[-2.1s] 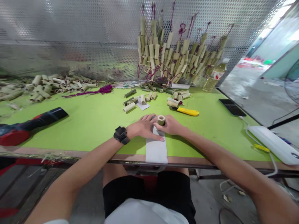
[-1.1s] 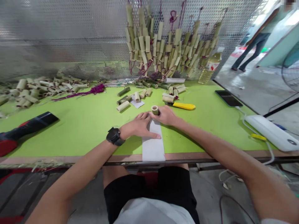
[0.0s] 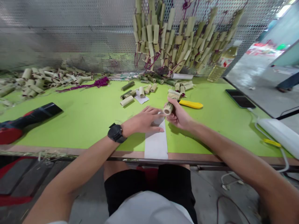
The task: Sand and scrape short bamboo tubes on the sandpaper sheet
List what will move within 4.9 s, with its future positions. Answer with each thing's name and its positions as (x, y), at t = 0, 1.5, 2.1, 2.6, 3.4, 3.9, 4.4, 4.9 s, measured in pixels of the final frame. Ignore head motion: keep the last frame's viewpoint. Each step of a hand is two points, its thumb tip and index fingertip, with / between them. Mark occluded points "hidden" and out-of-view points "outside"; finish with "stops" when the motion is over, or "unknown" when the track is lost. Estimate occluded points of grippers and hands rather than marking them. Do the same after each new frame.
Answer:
green bamboo tube: (169, 108) (171, 110) (167, 114) (166, 117) (169, 114) (161, 118) (159, 116) (156, 118)
left hand: (165, 131)/(165, 118) (168, 115)/(165, 121) (168, 131)/(160, 117) (167, 131)/(159, 113) (165, 135)/(158, 111) (166, 135)/(158, 116) (166, 134)/(157, 117) (166, 134)/(159, 111)
right hand: (164, 96)/(171, 112) (167, 107)/(168, 112) (165, 108)/(168, 114) (165, 109)/(169, 118) (165, 107)/(169, 114) (157, 110)/(166, 107) (155, 111)/(160, 111) (151, 121)/(152, 111)

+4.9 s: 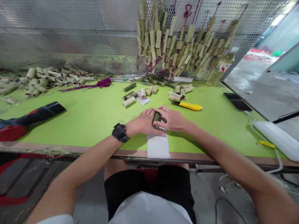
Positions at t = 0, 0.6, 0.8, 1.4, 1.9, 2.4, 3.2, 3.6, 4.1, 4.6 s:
green bamboo tube: (157, 119) (161, 117) (163, 112) (162, 117) (162, 116) (163, 114) (161, 122) (162, 120) (164, 113) (163, 121)
left hand: (167, 134)/(160, 112) (161, 137)/(160, 111) (161, 135)/(159, 111) (161, 135)/(159, 112) (161, 134)/(158, 111) (160, 139)/(157, 110) stops
right hand: (152, 122)/(153, 112) (158, 124)/(157, 111) (159, 121)/(160, 109) (158, 126)/(157, 112) (153, 119)/(160, 113) (154, 118)/(159, 112) (155, 122)/(157, 114) (155, 121)/(158, 114) (155, 119)/(160, 113) (155, 122)/(158, 115)

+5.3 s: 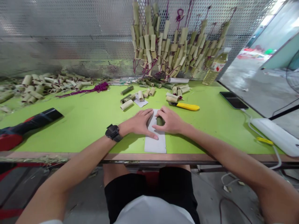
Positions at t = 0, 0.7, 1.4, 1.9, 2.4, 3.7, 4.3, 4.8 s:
green bamboo tube: (160, 121) (161, 114) (160, 114) (158, 114) (157, 120) (159, 120) (154, 119) (156, 123)
left hand: (159, 139)/(155, 111) (158, 137)/(155, 110) (158, 137)/(155, 110) (158, 137)/(155, 110) (157, 137)/(155, 109) (158, 136)/(154, 109) (157, 137)/(155, 108) (157, 138)/(154, 103)
right hand: (152, 123)/(155, 116) (153, 119)/(156, 113) (152, 121)/(155, 115) (150, 117)/(154, 113) (150, 120)/(153, 114) (149, 122)/(155, 117) (148, 123)/(152, 117) (147, 127)/(153, 120)

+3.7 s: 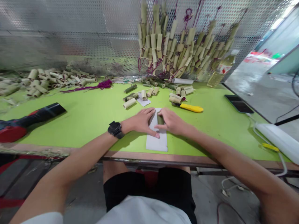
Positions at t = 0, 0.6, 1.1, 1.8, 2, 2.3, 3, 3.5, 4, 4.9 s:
green bamboo tube: (161, 120) (156, 119) (157, 124) (154, 119) (160, 119) (156, 121) (164, 112) (169, 107) (166, 111) (164, 109)
left hand: (159, 137)/(156, 109) (159, 137)/(157, 108) (158, 138)/(156, 103) (159, 138)/(156, 103) (160, 138)/(156, 103) (160, 138)/(157, 104) (159, 137)/(156, 103) (160, 136)/(159, 109) (163, 118)/(158, 112) (159, 111)/(157, 109)
right hand: (151, 122)/(157, 117) (149, 123)/(153, 117) (149, 127)/(155, 120) (148, 124)/(154, 118) (150, 123)/(156, 118) (149, 127)/(154, 121) (153, 121)/(160, 116) (162, 107)/(166, 107) (170, 94)/(163, 108) (171, 98)/(168, 108)

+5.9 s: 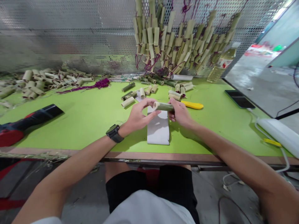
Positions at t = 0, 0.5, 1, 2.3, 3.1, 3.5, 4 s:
green bamboo tube: (164, 107) (164, 109) (163, 114) (169, 100) (161, 108) (160, 104) (161, 108)
white sandpaper sheet: (158, 126) (158, 126) (157, 130) (156, 123) (155, 119) (154, 119) (154, 116)
left hand: (161, 111)/(157, 104) (163, 114)/(155, 110) (166, 123)/(156, 115) (162, 134)/(161, 113) (161, 123)/(157, 116) (158, 111)/(156, 113) (133, 104)/(133, 102)
right hand: (166, 95)/(169, 108) (167, 95)/(170, 110) (162, 100)/(163, 114) (176, 88)/(172, 99) (167, 104)/(164, 106) (167, 101)/(164, 104) (167, 105)/(164, 106)

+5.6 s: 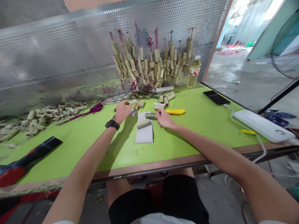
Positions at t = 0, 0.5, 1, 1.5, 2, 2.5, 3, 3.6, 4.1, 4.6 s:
green bamboo tube: (151, 116) (152, 115) (152, 115) (152, 116) (152, 116) (148, 113) (142, 117) (130, 112) (136, 115) (140, 119)
pale bamboo tube: (135, 108) (143, 111) (141, 110) stops
pale bamboo tube: (137, 105) (138, 105) (139, 117) (142, 136) (143, 128) (143, 128) (143, 128) (143, 128) (143, 128) hidden
yellow utility knife: (174, 111) (174, 111) (174, 111) (174, 111) (174, 111) (174, 111) (174, 111) (165, 113) (153, 116) (153, 120)
right hand: (156, 112)/(154, 114) (156, 112)/(154, 114) (156, 112)/(155, 114) (157, 112)/(155, 114) (157, 113)/(155, 114) (152, 109)/(151, 112) (152, 108)/(152, 113) (163, 105)/(167, 114) (152, 107)/(155, 120) (150, 113)/(159, 123)

